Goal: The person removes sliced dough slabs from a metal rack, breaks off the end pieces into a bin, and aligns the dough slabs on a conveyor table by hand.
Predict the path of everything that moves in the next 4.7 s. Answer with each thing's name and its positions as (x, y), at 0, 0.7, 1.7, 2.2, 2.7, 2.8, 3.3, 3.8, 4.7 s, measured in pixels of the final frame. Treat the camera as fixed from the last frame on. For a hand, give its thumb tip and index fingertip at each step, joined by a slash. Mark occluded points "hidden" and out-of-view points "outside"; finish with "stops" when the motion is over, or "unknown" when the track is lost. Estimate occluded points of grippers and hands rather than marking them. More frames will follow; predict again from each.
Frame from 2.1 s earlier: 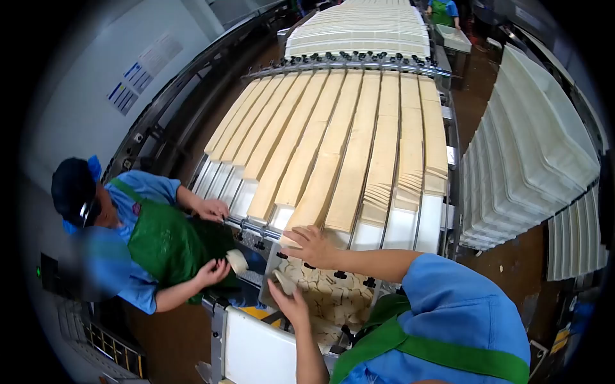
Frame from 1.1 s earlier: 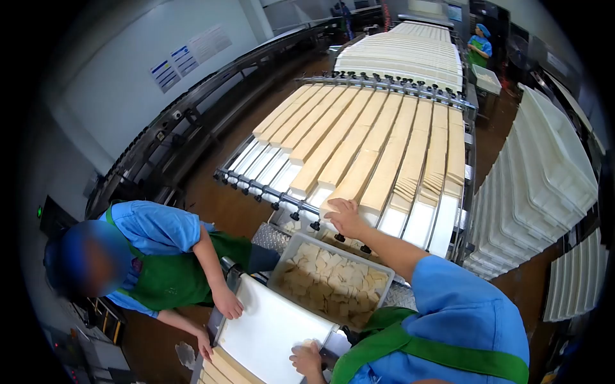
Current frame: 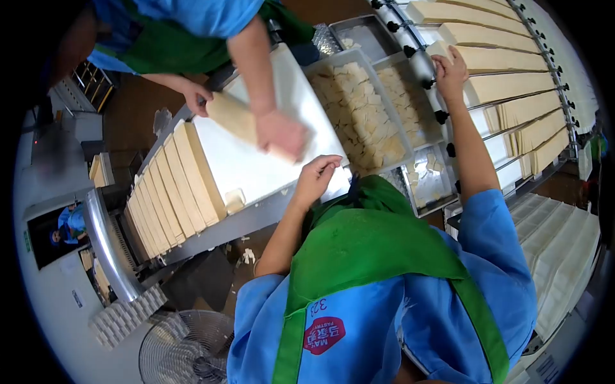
long sliced dough slab: (199, 171) (199, 171) (199, 171) (194, 164) (202, 161) (206, 156) (217, 138) (368, 103) (518, 184)
left hand: (333, 167)/(339, 160) (311, 194)/(290, 173) (232, 212)/(212, 217) (233, 201)/(209, 205) (237, 198)/(212, 201) (239, 198)/(214, 195) (242, 181)/(215, 184) (318, 157)/(298, 126) (465, 219)/(481, 220)
right hand: (436, 62)/(431, 56) (437, 59)/(434, 53) (442, 62)/(442, 57) (214, 136)/(215, 113) (189, 133)/(194, 116) (198, 124)/(206, 105) (202, 116)/(214, 88) (400, 75)/(438, 77) (532, 161)/(533, 164)

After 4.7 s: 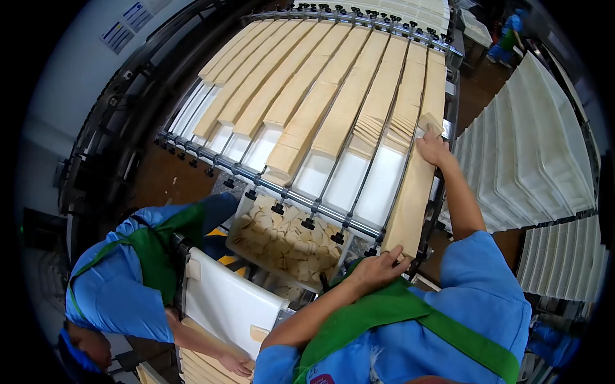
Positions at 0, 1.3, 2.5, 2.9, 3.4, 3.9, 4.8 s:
long sliced dough slab: (413, 192) (411, 181) (415, 159) stops
long sliced dough slab: hidden (205, 355) (205, 349) (206, 350) (208, 312) (325, 248) (382, 179)
left hand: (394, 270)/(405, 260) (383, 232)/(381, 226) (247, 360)/(241, 370) (250, 358)/(240, 368) (236, 337)/(219, 340) (323, 298)/(300, 274) (377, 245)/(365, 216)
right hand: (420, 138)/(427, 134) (404, 116)/(417, 103) (198, 329)/(187, 315) (189, 337)/(183, 322) (198, 286)/(203, 261) (366, 170)/(386, 158) (392, 129)/(398, 119)

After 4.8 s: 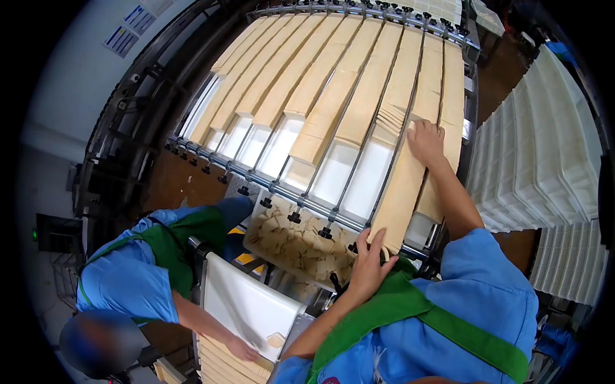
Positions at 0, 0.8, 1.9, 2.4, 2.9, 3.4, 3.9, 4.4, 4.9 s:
long sliced dough slab: (401, 192) (402, 180) (398, 172) stops
long sliced dough slab: hidden (227, 352) (216, 368) (212, 368) (217, 332) (312, 254) (359, 200) (365, 180) (370, 159)
small square dough end piece: hidden hidden hidden hidden hidden hidden (330, 259) (343, 240) (328, 228)
left hand: (394, 258)/(383, 229) (399, 235)/(395, 208) (267, 362)/(256, 372) (264, 359)/(253, 369) (259, 344)/(242, 346) (301, 302)/(272, 287) (352, 264)/(326, 236) (363, 241)/(338, 214) (331, 236)/(319, 216)
right hand: (410, 132)/(417, 121) (406, 123)/(421, 110) (242, 307)/(232, 303) (203, 342)/(193, 330) (215, 302)/(211, 279) (340, 186)/(367, 168) (371, 133)/(383, 128) (381, 129)/(389, 118) (346, 223)/(334, 216)

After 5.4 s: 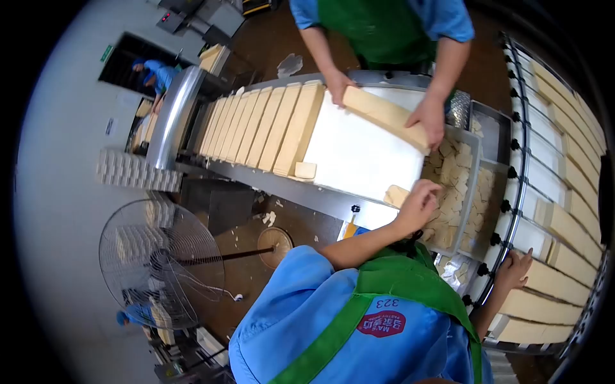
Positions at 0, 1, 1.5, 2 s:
long sliced dough slab: (300, 130) (276, 113) (306, 108) (448, 132)
left hand: (434, 200)/(438, 189) (307, 165)/(284, 158) (315, 171)/(299, 152) (388, 159)/(387, 128)
right hand: (512, 259)/(512, 253) (313, 101)/(324, 85) (335, 97)/(356, 83) (468, 134)/(496, 148)

